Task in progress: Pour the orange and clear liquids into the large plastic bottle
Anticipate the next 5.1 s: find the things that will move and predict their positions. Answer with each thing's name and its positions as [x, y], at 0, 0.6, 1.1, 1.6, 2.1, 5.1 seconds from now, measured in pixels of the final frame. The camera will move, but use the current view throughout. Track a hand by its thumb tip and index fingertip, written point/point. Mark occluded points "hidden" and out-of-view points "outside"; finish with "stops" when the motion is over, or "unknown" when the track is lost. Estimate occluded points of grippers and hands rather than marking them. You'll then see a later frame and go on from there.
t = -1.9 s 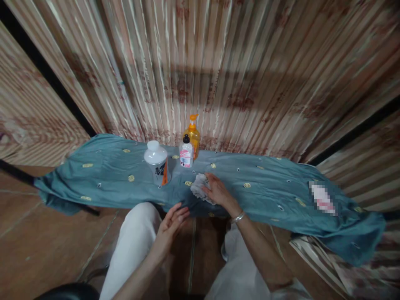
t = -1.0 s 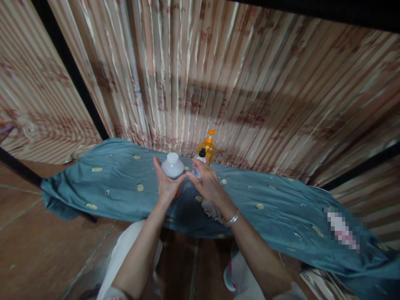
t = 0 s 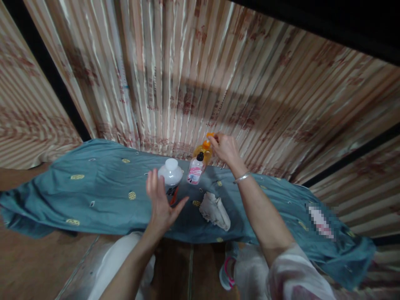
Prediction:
orange translucent bottle: [204, 154] [203, 154] [211, 155] [215, 188] [202, 188] [206, 190]
orange pump head with tube: [209, 139] [209, 139] [224, 139] [232, 162] [213, 168] [221, 163]
left hand: [189, 196]/[163, 173] [202, 206]/[198, 184] [208, 202]/[198, 179] [225, 214]/[199, 177] [210, 203]/[191, 174] [208, 206]/[197, 175]
right hand: [206, 136]/[210, 140] [200, 146]/[205, 141] [212, 145]/[216, 145] [217, 168]/[225, 169] [201, 177]/[204, 177] [210, 172]/[215, 170]

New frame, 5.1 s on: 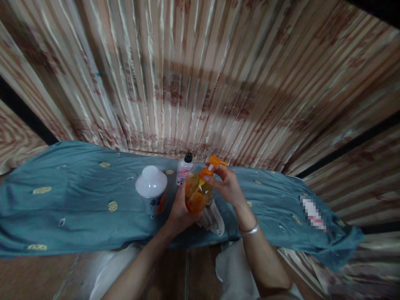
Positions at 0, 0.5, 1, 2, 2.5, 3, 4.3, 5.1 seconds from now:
orange pump head with tube: [211, 167] [207, 165] [206, 164] [205, 163] [227, 150] [299, 136] [217, 183] [220, 184]
right hand: [199, 178]/[205, 173] [197, 176]/[201, 171] [194, 174]/[199, 168] [192, 174]/[199, 169] [216, 156]/[215, 156] [287, 138]/[279, 139] [215, 188]/[213, 180] [188, 206]/[198, 181]

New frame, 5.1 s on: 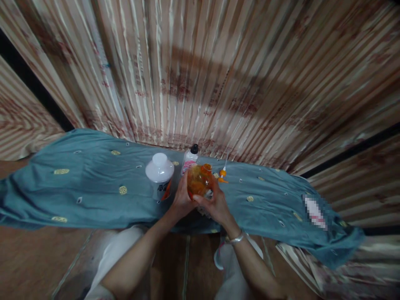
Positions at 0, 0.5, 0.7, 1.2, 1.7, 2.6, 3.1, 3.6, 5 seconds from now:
orange translucent bottle: [199, 182] [197, 181] [198, 184] [192, 182] [190, 185] stops
right hand: [192, 195]/[202, 173] [188, 187]/[199, 172] [190, 187]/[201, 173] [182, 188]/[195, 171] [185, 173]/[196, 154] [153, 164]/[163, 158] [166, 159]/[158, 160] [158, 163]/[157, 155] [206, 183]/[209, 179]

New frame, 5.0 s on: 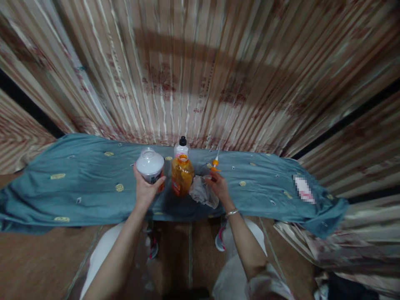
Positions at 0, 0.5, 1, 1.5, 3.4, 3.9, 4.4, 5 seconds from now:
large clear plastic bottle with orange and black label: hidden [151, 171] [153, 171] [154, 213] [236, 234] [242, 220] [236, 203] [243, 200]
orange translucent bottle: [182, 175] [182, 175] [182, 175] [182, 175] [181, 167] [197, 168] [206, 176] [210, 178]
right hand: [200, 174]/[203, 170] [181, 178]/[183, 172] [202, 198]/[202, 191] [162, 262]/[182, 209] [217, 247]/[227, 242] [224, 227]/[236, 224] [222, 212]/[235, 204] [231, 209]/[242, 198]

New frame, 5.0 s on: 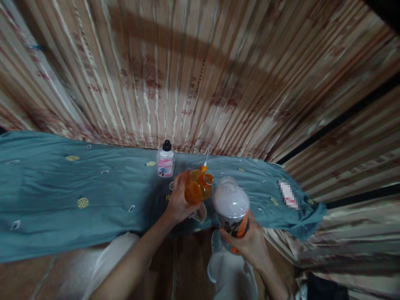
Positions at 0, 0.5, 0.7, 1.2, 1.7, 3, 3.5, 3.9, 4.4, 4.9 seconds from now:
large clear plastic bottle with orange and black label: [233, 213] [226, 216] [221, 215] [222, 209] [218, 211] [221, 220] [235, 215] [236, 210] [237, 204] [240, 204]
left hand: [199, 202]/[188, 171] [208, 201]/[188, 170] [207, 201]/[187, 168] [195, 198]/[184, 174] unknown
right hand: [220, 226]/[232, 210] [209, 228]/[221, 218] [203, 227]/[213, 217] [204, 218]/[215, 210] [200, 220]/[213, 212] [205, 232]/[217, 223] [224, 228]/[235, 211] [224, 223]/[237, 208] [229, 219]/[239, 203] [233, 219]/[242, 203]

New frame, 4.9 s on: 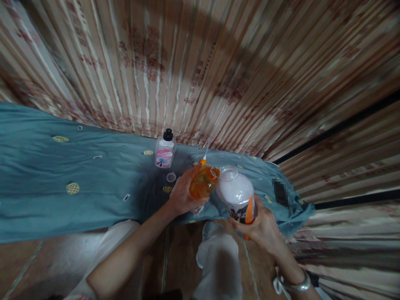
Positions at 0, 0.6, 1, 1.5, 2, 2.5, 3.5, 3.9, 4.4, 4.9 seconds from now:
large clear plastic bottle with orange and black label: [238, 200] [244, 205] [247, 207] [248, 207] [253, 209] [256, 209] [260, 210] [260, 210] [258, 210] [255, 208]
right hand: [230, 214]/[240, 198] [232, 219]/[241, 201] [237, 220]/[246, 202] [242, 218]/[248, 197] [247, 220]/[251, 198] [250, 222]/[256, 202] [257, 223]/[258, 202] [258, 223]/[259, 201] [256, 223]/[256, 202] [259, 224]/[255, 206]

